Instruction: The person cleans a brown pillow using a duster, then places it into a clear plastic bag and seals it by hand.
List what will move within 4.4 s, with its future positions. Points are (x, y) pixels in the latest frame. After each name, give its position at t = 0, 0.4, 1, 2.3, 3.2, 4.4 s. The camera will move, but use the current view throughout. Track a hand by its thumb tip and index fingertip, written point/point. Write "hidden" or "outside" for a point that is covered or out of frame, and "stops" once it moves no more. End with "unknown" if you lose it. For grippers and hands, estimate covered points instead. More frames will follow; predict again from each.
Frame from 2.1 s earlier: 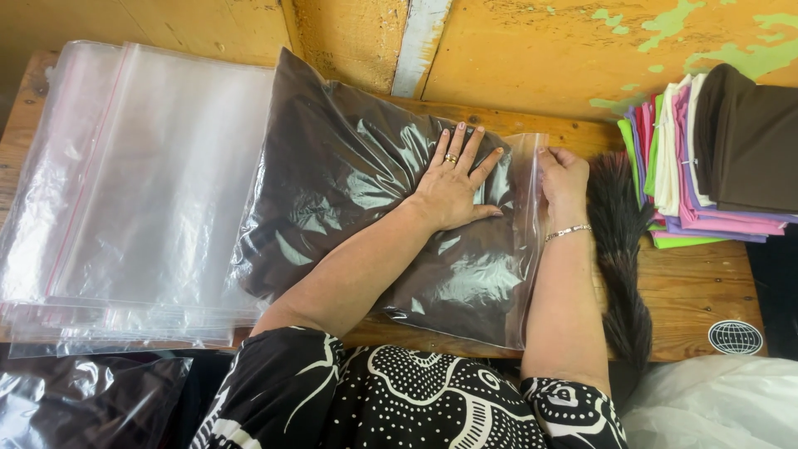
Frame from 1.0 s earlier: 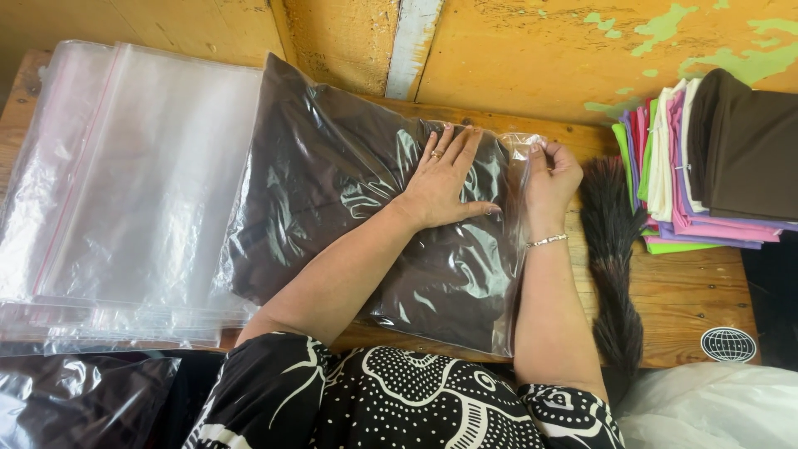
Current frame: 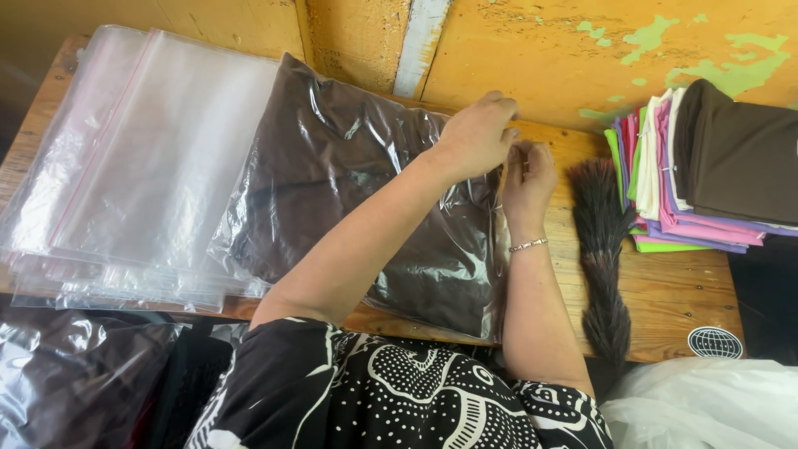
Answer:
left hand: (515, 138)/(515, 127) (504, 145)/(507, 138) (500, 143)/(500, 144) (493, 143)/(495, 139) (500, 145)/(499, 144) (497, 148)/(499, 144)
right hand: (517, 147)/(515, 151) (507, 147)/(505, 148) (501, 151)/(498, 154) (500, 162)/(504, 158) stops

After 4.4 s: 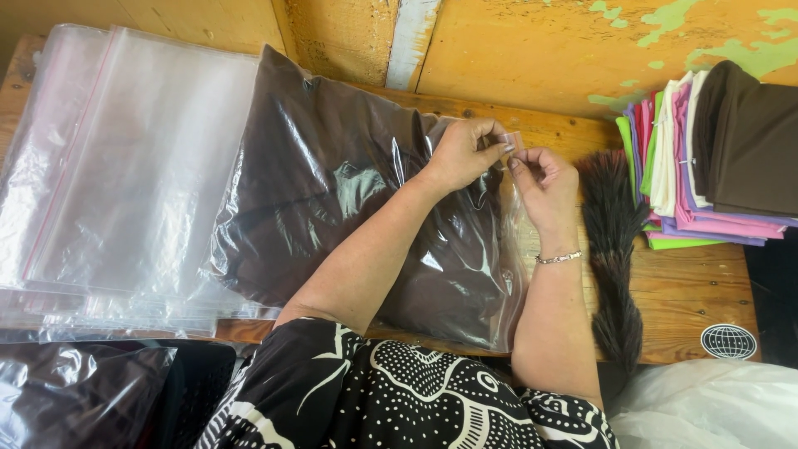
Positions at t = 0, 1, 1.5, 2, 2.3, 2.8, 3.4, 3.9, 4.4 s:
left hand: (505, 147)/(508, 142) (503, 134)/(505, 118) (507, 154)/(513, 131) (508, 157)/(517, 138) (512, 146)/(518, 139) (518, 152)/(521, 150) (513, 140)/(515, 140) (512, 146)/(510, 135) (520, 148)/(520, 156)

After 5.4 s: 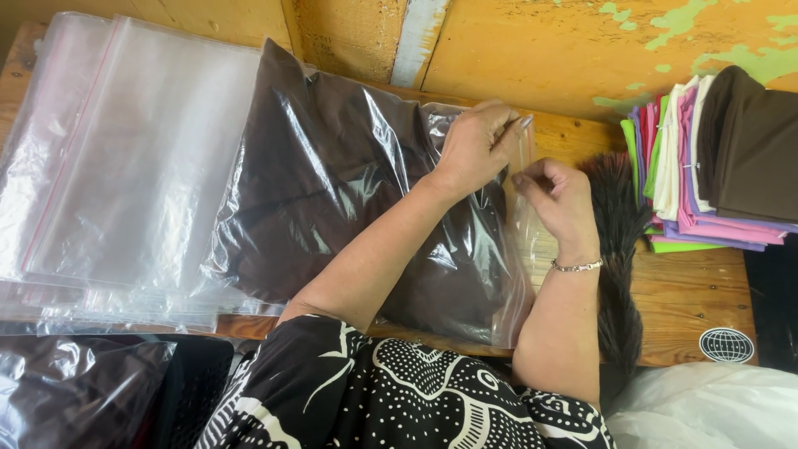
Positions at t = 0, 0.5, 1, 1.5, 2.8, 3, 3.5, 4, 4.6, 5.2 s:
brown pillow in clear plastic bag: (369, 200) (380, 197) (396, 199) (410, 202) (425, 197) (427, 199) (430, 198) (438, 199) (425, 241) (426, 214)
left hand: (521, 123)/(521, 127) (520, 208)/(518, 178) (486, 190)/(460, 140) (483, 224)/(465, 167) (487, 193)/(484, 144) (476, 180)/(468, 144) (389, 121)/(344, 81) (353, 136)/(346, 97) (376, 167)/(374, 120) (508, 178)/(512, 137)
right hand: (515, 177)/(519, 178) (533, 173)/(536, 181) (538, 176)/(539, 177) (550, 169)/(550, 179) (495, 186)/(519, 154) (487, 189)/(517, 155) (490, 189)/(521, 155) (452, 304)/(477, 233) (507, 292)/(532, 238) (464, 243)/(506, 198)

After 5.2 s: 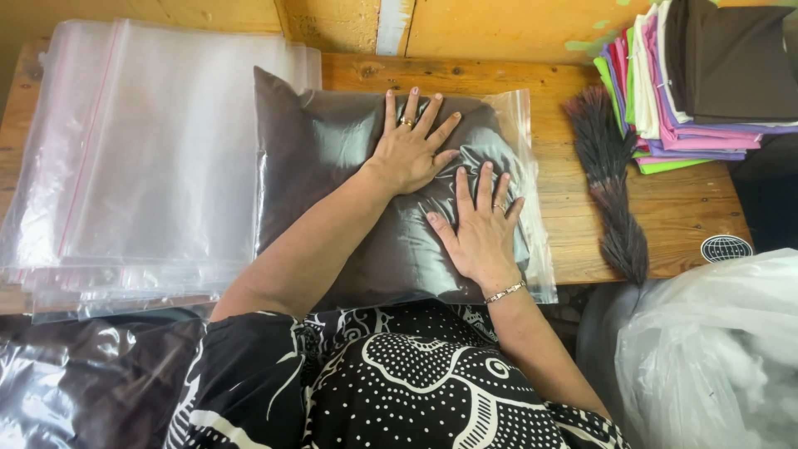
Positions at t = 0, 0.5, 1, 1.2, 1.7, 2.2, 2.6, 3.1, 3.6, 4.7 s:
brown pillow in clear plastic bag: (393, 197) (384, 201) (385, 199) (387, 197) (382, 189) stops
left hand: (460, 153)/(459, 117) (454, 159)/(451, 122) (451, 156)/(454, 116) (446, 165)/(458, 126) (519, 173)/(526, 139) (510, 182)/(512, 150) (508, 181)/(513, 147) (506, 183)/(508, 153) (508, 181)/(511, 151) (509, 179)/(514, 145)
right hand: (428, 216)/(462, 171) (428, 216)/(458, 173) (540, 165)/(552, 159) (523, 157)/(529, 158) (526, 160)/(527, 164) (520, 170)/(522, 174) (521, 174)/(522, 173) (524, 202)/(525, 210) (527, 240)/(529, 250) (533, 249)/(535, 252)

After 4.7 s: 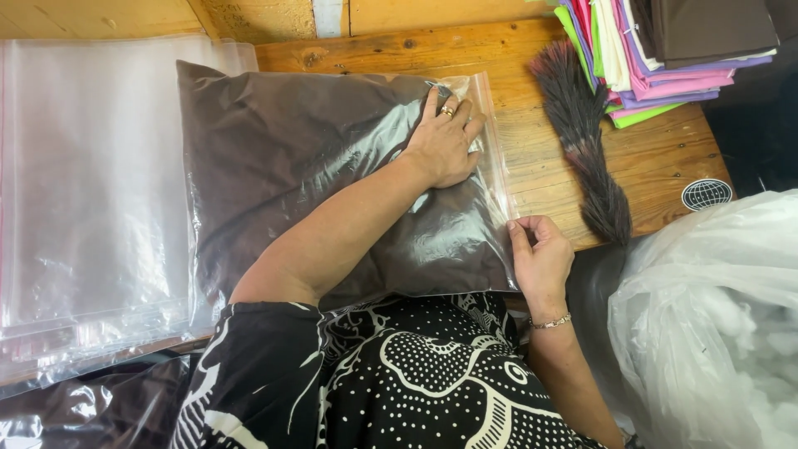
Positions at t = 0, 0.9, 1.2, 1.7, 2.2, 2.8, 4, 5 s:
right hand: (513, 225)/(516, 228) (509, 229)/(514, 231) (516, 218)/(523, 203) (493, 167)/(484, 141) (503, 199)/(490, 173) (512, 177)/(513, 172) (498, 155)/(497, 151) (493, 140)/(493, 135)

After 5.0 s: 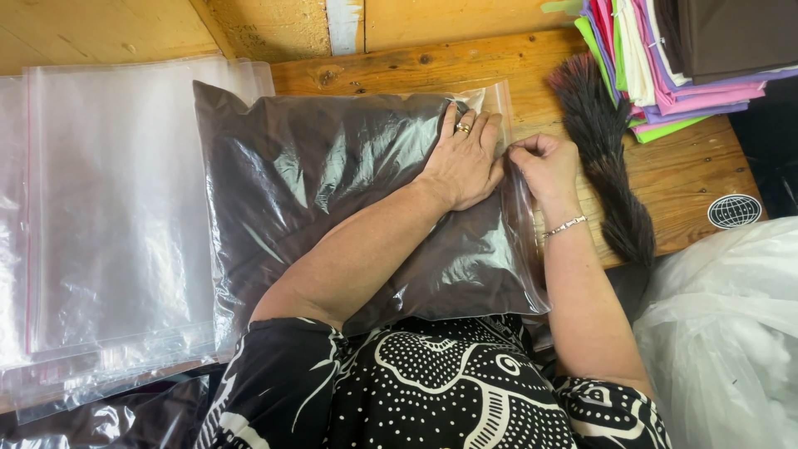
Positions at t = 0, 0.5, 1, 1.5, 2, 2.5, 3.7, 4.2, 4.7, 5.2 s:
left hand: (503, 164)/(497, 120) (505, 163)/(496, 120) (504, 164)/(497, 121) (503, 164)/(496, 121) (504, 165)/(497, 125) (504, 166)/(496, 123) (504, 167)/(498, 122) (504, 167)/(497, 122) (504, 164)/(498, 122) (504, 106)/(479, 59)
right hand: (511, 150)/(511, 145) (512, 151)/(516, 146) (511, 154)/(517, 147) (512, 154)/(518, 147) (515, 155)/(517, 132) (505, 143)/(507, 140) (509, 127)/(506, 130) (513, 127)/(509, 130) (508, 141)/(508, 144) (508, 137)/(505, 138)

